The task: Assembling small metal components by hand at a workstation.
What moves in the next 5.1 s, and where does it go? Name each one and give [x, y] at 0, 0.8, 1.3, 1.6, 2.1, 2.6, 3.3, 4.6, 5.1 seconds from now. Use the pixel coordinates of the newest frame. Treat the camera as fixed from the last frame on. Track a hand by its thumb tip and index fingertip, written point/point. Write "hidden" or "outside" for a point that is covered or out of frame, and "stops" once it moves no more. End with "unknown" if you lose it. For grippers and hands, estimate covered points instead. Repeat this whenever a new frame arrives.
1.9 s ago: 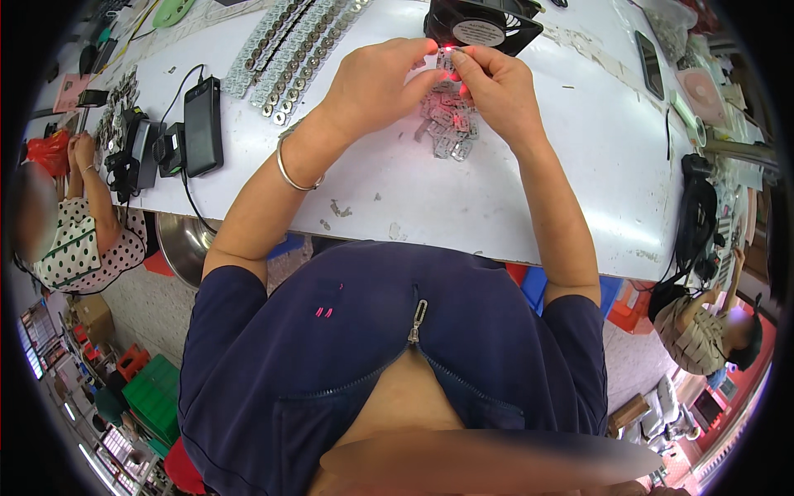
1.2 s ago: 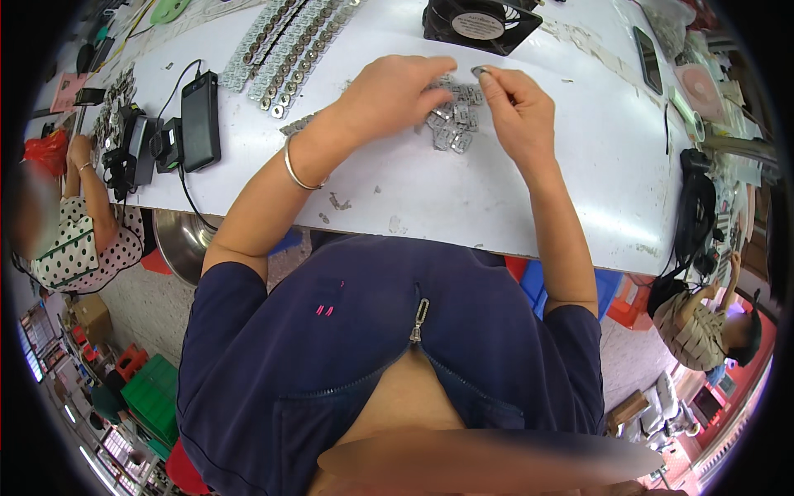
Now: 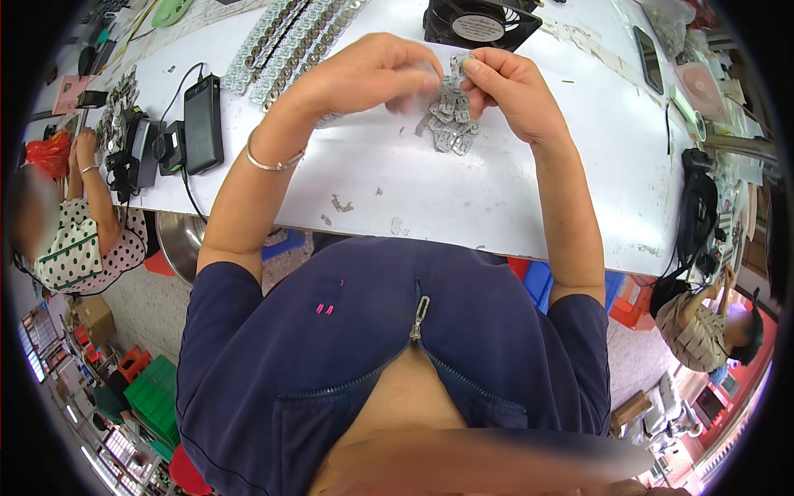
strip of small circuit boards: [330, 118] [317, 81] [317, 80] [321, 90] [324, 117] [341, 119] [368, 124] [330, 103] [340, 114]
small LED circuit board: [462, 64] [448, 58] [453, 46] [452, 52] [481, 94] [475, 95] hidden hidden hidden
small LED circuit board: hidden hidden hidden hidden hidden hidden [476, 98] [473, 59] [482, 74]
left hand: [436, 92]/[432, 99] [425, 60]/[438, 47] [435, 58]/[437, 39] [439, 68]/[439, 53] [454, 118]/[466, 81] [467, 131]/[483, 82] [457, 113]/[444, 125] [449, 65]/[456, 46] [465, 84]/[468, 67]
right hand: [464, 64]/[454, 72] [455, 58]/[451, 65] [460, 46]/[455, 51] [458, 49]/[451, 58] [488, 99]/[481, 95] [476, 100]/[470, 105] [478, 98]/[471, 105] [480, 65]/[474, 60] [490, 78]/[479, 84]

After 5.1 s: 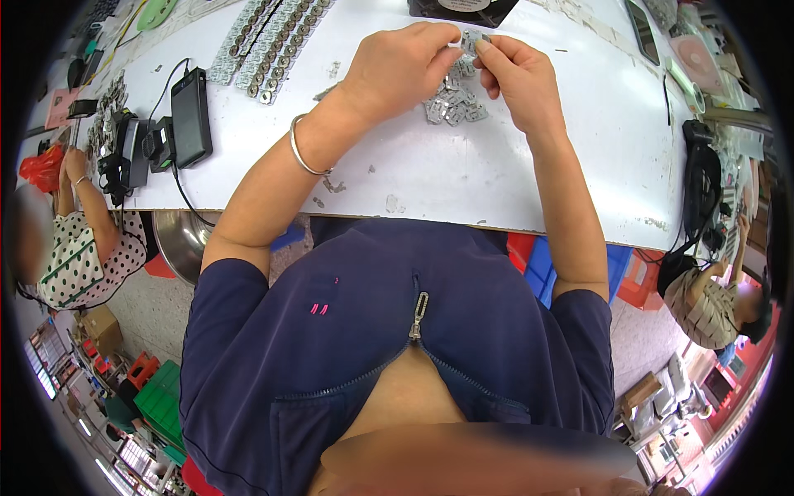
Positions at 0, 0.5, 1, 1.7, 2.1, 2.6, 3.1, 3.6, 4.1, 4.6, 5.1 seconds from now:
strip of small circuit boards: [326, 92] hidden hidden [364, 102] [322, 78] [324, 62] [325, 63] [334, 58] [346, 57] [315, 64] [309, 69]
small LED circuit board: [471, 42] [467, 65] [461, 67] hidden hidden hidden hidden hidden hidden hidden hidden
small LED circuit board: hidden hidden hidden [462, 67] [455, 51] [452, 33] [454, 23] [461, 21] [474, 32] [447, 21] [429, 26]
left hand: [454, 53]/[457, 35] [454, 87]/[477, 42] [449, 92]/[478, 40] [441, 80]/[428, 94] [435, 55]/[447, 33] [429, 38]/[440, 22] [439, 37]/[438, 17] [447, 34]/[444, 20] [456, 43]/[459, 26] [435, 38]/[432, 15] [418, 38]/[416, 22]
right hand: [480, 46]/[470, 53] [471, 72]/[464, 68] [466, 70]/[457, 78] [466, 63]/[456, 74] [461, 51]/[452, 56] [453, 38]/[450, 42] [456, 26]/[455, 25] [462, 25]/[461, 27] [477, 32]/[471, 42] [454, 22]/[446, 27] [434, 23]/[427, 32]

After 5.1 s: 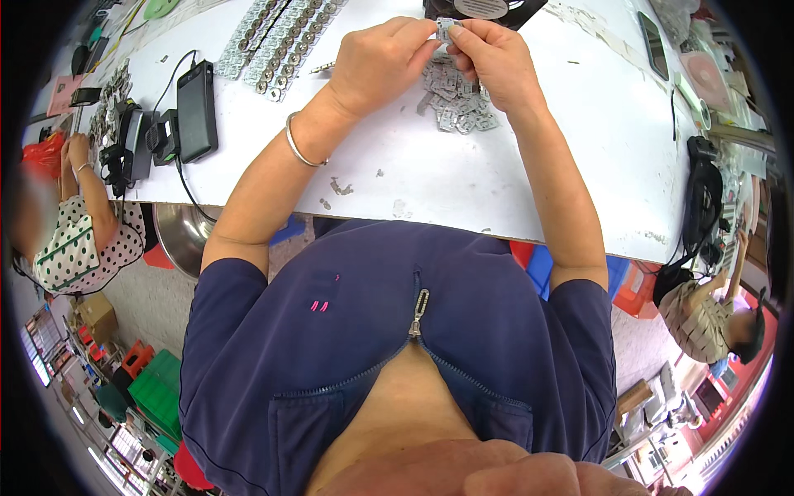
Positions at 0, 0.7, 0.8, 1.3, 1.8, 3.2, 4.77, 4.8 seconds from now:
strip of small circuit boards: [323, 68] hidden hidden hidden [345, 102] [321, 66] hidden hidden
small LED circuit board: [445, 31] [452, 77] [450, 78] hidden hidden hidden hidden hidden
small LED circuit board: hidden hidden hidden [452, 73] [451, 67] [442, 29] hidden hidden
left hand: [434, 43]/[433, 27] [457, 108]/[470, 57] [455, 112]/[468, 63] [443, 84]/[413, 90] [435, 77]/[412, 89] [423, 35]/[427, 17] [461, 85]/[450, 76] [459, 85]/[444, 80]
right hand: [450, 28]/[443, 37] [454, 83]/[445, 81] [453, 87]/[445, 85] [460, 79]/[454, 90] [454, 72]/[456, 86] [449, 30]/[447, 40] [480, 64]/[475, 73] [479, 65]/[473, 74]

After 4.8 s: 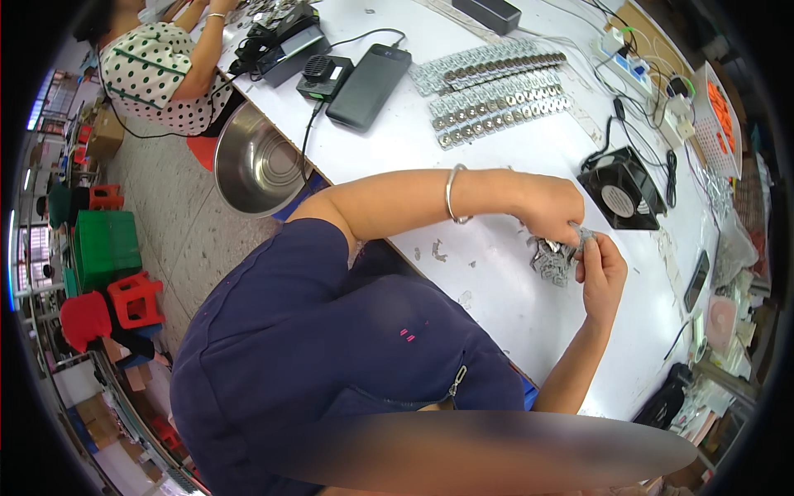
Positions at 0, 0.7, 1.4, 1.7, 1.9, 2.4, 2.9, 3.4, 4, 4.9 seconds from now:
small LED circuit board: [587, 237] [585, 219] [591, 197] [595, 196] [598, 203] [590, 216] [582, 240] [569, 236] hidden hidden
small LED circuit board: hidden hidden hidden hidden hidden hidden hidden hidden [586, 238] [595, 196]
left hand: [568, 245]/[560, 232] [572, 208]/[586, 199] [580, 193]/[589, 185] [579, 199]/[587, 189] [577, 206]/[584, 198] [573, 214]/[585, 207] [558, 246]/[582, 231] [564, 254]/[594, 233] [568, 239]/[554, 241] [584, 193]/[595, 184]
right hand: [588, 240]/[578, 241] [590, 221]/[578, 223] [595, 201]/[585, 204] [598, 199]/[588, 201] [603, 207]/[589, 211] [597, 216]/[583, 217] [583, 248]/[582, 239] [574, 242]/[567, 238] [589, 238]/[573, 239] [598, 197]/[588, 203]

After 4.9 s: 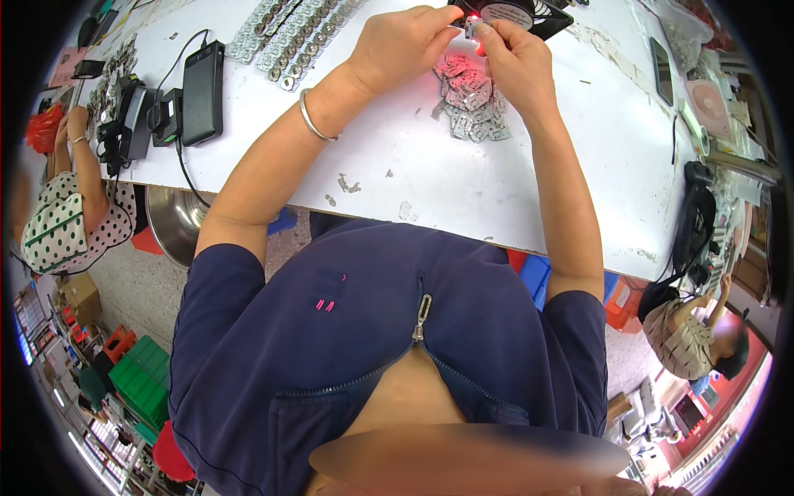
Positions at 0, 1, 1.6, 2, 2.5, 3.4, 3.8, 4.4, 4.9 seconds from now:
strip of small circuit boards: hidden hidden [427, 108] [421, 88] hidden hidden hidden [477, 92] [465, 78]
small LED circuit board: [473, 27] [481, 82] hidden hidden hidden hidden hidden hidden hidden
small LED circuit board: hidden hidden [475, 79] [477, 64] [472, 54] [479, 36] [508, 80] [496, 84] hidden
left hand: [455, 31]/[460, 15] [477, 102]/[488, 72] [465, 94]/[443, 101] [449, 76]/[453, 83] [451, 55]/[463, 41] [464, 49]/[466, 32] [468, 82]/[475, 64] [466, 97]/[487, 45] [478, 110]/[500, 64]
right hand: [479, 27]/[475, 40] [489, 88]/[482, 82] [481, 77]/[475, 87] [478, 60]/[468, 76] [478, 49]/[472, 59] [487, 31]/[477, 39] [508, 85]/[505, 77] [500, 89]/[493, 83] [481, 84]/[476, 89]

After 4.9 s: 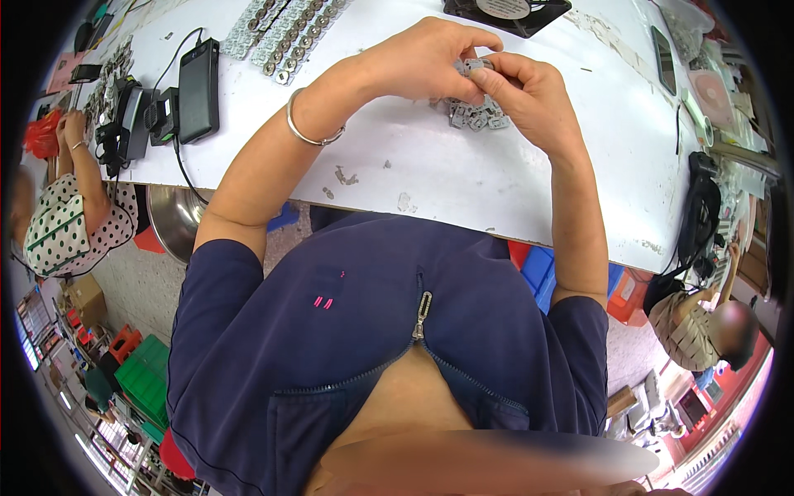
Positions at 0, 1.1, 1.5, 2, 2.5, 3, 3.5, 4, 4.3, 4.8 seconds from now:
strip of small circuit boards: [463, 67] hidden hidden hidden hidden [452, 57] [437, 44] hidden hidden hidden
small LED circuit board: [479, 66] [473, 37] [466, 11] [480, 54] [478, 64] hidden hidden hidden hidden hidden
small LED circuit board: hidden hidden hidden hidden hidden [483, 61] [488, 56] [478, 45] [474, 37] [473, 22]
left hand: [476, 99]/[498, 52] [449, 38]/[460, 23] [447, 20]/[450, 0] [465, 58]/[470, 41] [472, 94]/[505, 39] [476, 80]/[474, 66] [457, 55]/[459, 65] [456, 46]/[463, 34] [452, 36]/[458, 27] [461, 34]/[464, 14]
right hand: [479, 72]/[474, 78] [477, 37]/[468, 45] [472, 15]/[468, 18] [482, 61]/[473, 65] [482, 71]/[472, 67] [482, 65]/[477, 73] [489, 57]/[475, 65] [483, 50]/[483, 65] [476, 39]/[473, 47] [474, 26]/[468, 38]

